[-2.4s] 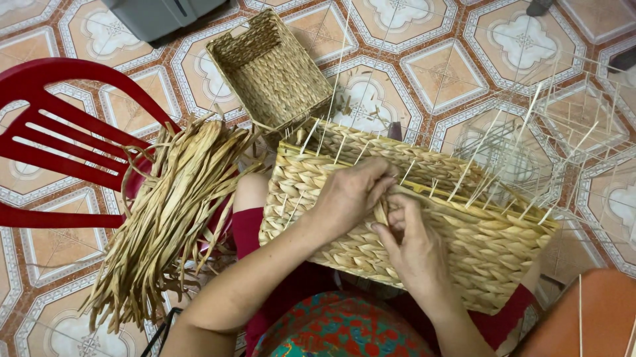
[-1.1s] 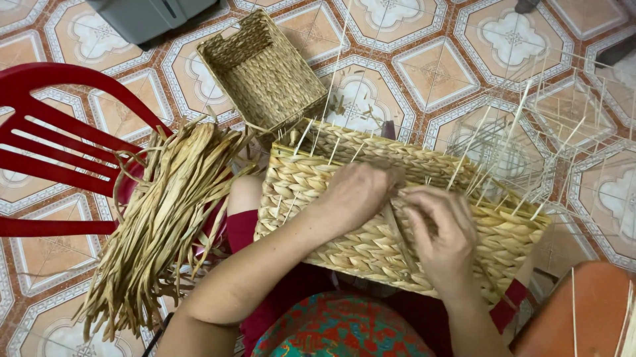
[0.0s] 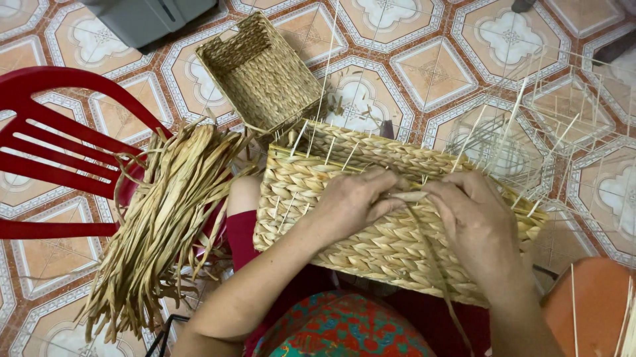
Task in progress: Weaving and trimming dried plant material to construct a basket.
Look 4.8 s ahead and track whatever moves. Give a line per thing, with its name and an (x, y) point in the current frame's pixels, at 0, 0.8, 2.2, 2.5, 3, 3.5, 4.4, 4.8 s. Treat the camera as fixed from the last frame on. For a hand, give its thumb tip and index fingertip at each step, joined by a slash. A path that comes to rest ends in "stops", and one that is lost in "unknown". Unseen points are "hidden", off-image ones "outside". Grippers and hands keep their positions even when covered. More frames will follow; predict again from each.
dried water hyacinth strand: (437, 268) (425, 267) (449, 236) (449, 236) (462, 248) (460, 247) (408, 207) (419, 225)
left hand: (401, 205)/(399, 186) (393, 203)/(383, 195) (390, 185)/(387, 159) (390, 183)/(394, 176) (425, 186)/(430, 177) (414, 182)/(410, 187) (415, 227)/(426, 216) (388, 199)/(400, 183)
right hand: (428, 200)/(431, 195) (403, 193)/(401, 185) (425, 186)/(419, 188) (437, 190)/(432, 197) (443, 183)/(423, 176) (444, 161)/(436, 161) (416, 214)/(413, 195) (452, 222)/(445, 211)

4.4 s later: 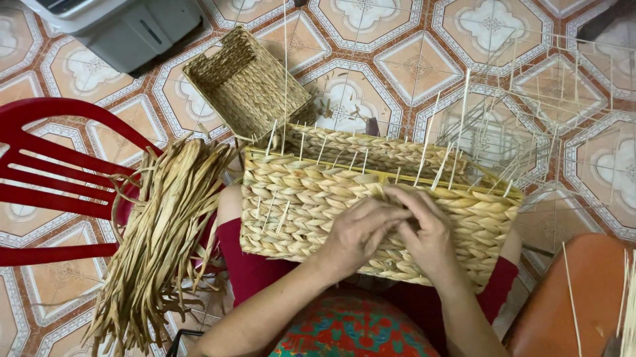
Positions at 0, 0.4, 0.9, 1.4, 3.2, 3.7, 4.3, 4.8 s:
dried water hyacinth strand: (390, 203) (402, 219) (407, 248) (413, 239) stops
long dried water hyacinth strand: hidden hidden hidden hidden hidden (119, 186) (249, 150) (485, 285)
left hand: (396, 222)/(404, 210) (365, 197)/(373, 180) (368, 210)/(385, 188) (369, 219)/(381, 197) (186, 219)/(182, 218) (120, 193)/(122, 193) (229, 187)/(239, 193) (392, 253)/(395, 242)
right hand: (396, 209)/(391, 190) (433, 213)/(426, 203) (424, 266)/(414, 253) (430, 199)/(434, 202) unknown

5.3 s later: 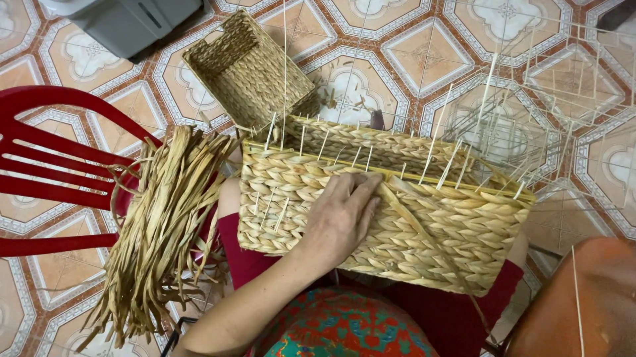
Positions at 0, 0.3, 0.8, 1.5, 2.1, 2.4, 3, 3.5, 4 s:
dried water hyacinth strand: (437, 253) (437, 253) (437, 253) (437, 253) (437, 253) (416, 254) (378, 257) (387, 227) (401, 260)
long dried water hyacinth strand: (488, 278) (487, 275) (481, 263) (476, 270) (473, 276) (474, 289) (399, 257) (397, 227) (410, 267)
left hand: (376, 200)/(377, 177) (376, 194)/(374, 177) (373, 190)/(373, 178) (369, 190)/(370, 174) (367, 186)/(371, 171) (365, 190)/(370, 174) (370, 188)/(370, 178) (369, 188)/(364, 185) (368, 188)/(367, 178)
right hand: (547, 275)/(545, 262) (397, 200)/(402, 195) (394, 188)/(406, 188) (388, 181)/(395, 181) (390, 184)/(395, 177) (388, 202)/(396, 181) (388, 206)/(388, 183) (393, 194)/(397, 187) (387, 204)/(388, 185)

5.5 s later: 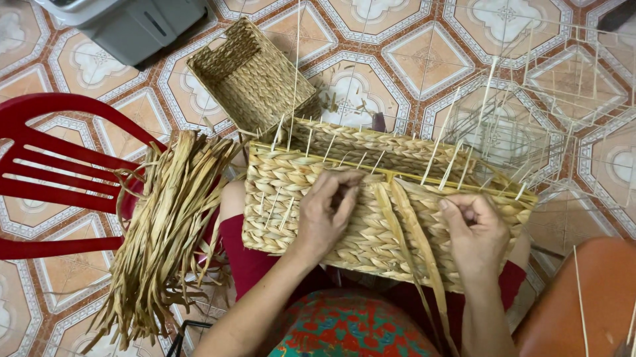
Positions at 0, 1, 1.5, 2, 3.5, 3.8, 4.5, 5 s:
large unfinished woven basket: (386, 206) (373, 206) stops
dried water hyacinth strand: (405, 253) (480, 126) (466, 164) (460, 155) (464, 210) (467, 208) (415, 198) (406, 198)
long dried water hyacinth strand: (425, 253) (426, 277) (420, 286) (393, 210) (402, 220) (417, 212) (469, 176) (489, 203)
left hand: (355, 190)/(357, 178) (381, 185)/(381, 181) (377, 183)/(377, 178) (381, 177)/(381, 169) (399, 171)/(400, 175) (394, 168)/(395, 167) (402, 176)/(400, 173) (411, 171)/(408, 174)
right hand: (447, 201)/(447, 207) (405, 193)/(413, 176) (392, 185)/(396, 195) (396, 187)/(394, 182) (381, 243)/(412, 195) (409, 227)/(411, 198) (433, 181)/(432, 163) (433, 195)/(427, 192)

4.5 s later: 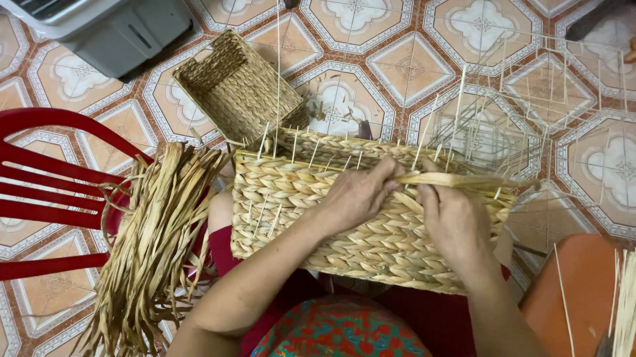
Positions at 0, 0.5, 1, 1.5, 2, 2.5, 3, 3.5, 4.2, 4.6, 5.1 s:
large unfinished woven basket: (368, 211) (366, 208) (369, 211) (367, 210) (364, 209) (361, 210) (361, 211) (357, 211) (354, 212) (347, 210) (356, 206)
dried water hyacinth strand: (409, 203) (401, 203) (406, 212) (419, 239) (425, 246) (430, 255) (418, 219) (448, 201) (495, 174) (444, 195) (464, 199)
long dried water hyacinth strand: (462, 181) (481, 208) (458, 237) (504, 232) (527, 227) (450, 202) (438, 208) (431, 209) (423, 211) (445, 253) (446, 246)
left hand: (398, 181)/(396, 179) (406, 176)/(403, 179) (399, 178)/(399, 181) (411, 188)/(407, 181) (410, 188)/(405, 184) (404, 187)/(406, 183) (404, 184)/(409, 188) (407, 185)/(403, 193) (400, 184)/(399, 189) (406, 187)/(412, 186) (398, 175)/(395, 171)
right hand: (427, 186)/(426, 168) (428, 200)/(422, 197) (419, 190)/(422, 185) (464, 222)/(473, 174) (510, 235)/(503, 174) (452, 205)/(455, 215) (425, 236)/(425, 227) (432, 224)/(430, 209) (436, 179)/(431, 177) (442, 208)/(452, 179) (475, 215)/(490, 213)

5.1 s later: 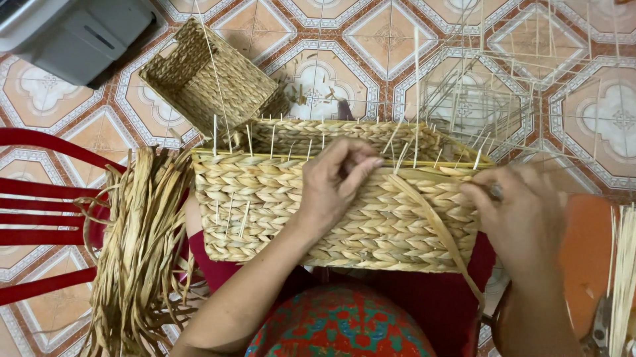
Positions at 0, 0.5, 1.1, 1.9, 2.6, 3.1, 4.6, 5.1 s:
dried water hyacinth strand: (452, 176) (438, 178) (419, 194) (442, 232) (440, 223) (491, 162) (454, 185) (454, 183)
long dried water hyacinth strand: (437, 226) (438, 186) (475, 96) (442, 184) (477, 197) (523, 220) (442, 198) (446, 195)
left hand: (378, 160)/(375, 155) (412, 179)/(395, 177) (391, 168)/(393, 172) (412, 180)/(415, 176) (410, 178)/(419, 156) (406, 165)/(403, 169) (414, 169)/(415, 160) (277, 152)/(269, 125)
right hand: (464, 191)/(480, 187) (454, 189)/(449, 185) (423, 141)/(421, 140) (444, 199)/(455, 190) (436, 234)/(439, 227) (428, 176)/(426, 161) (472, 197)/(472, 196) (476, 205)/(476, 204)

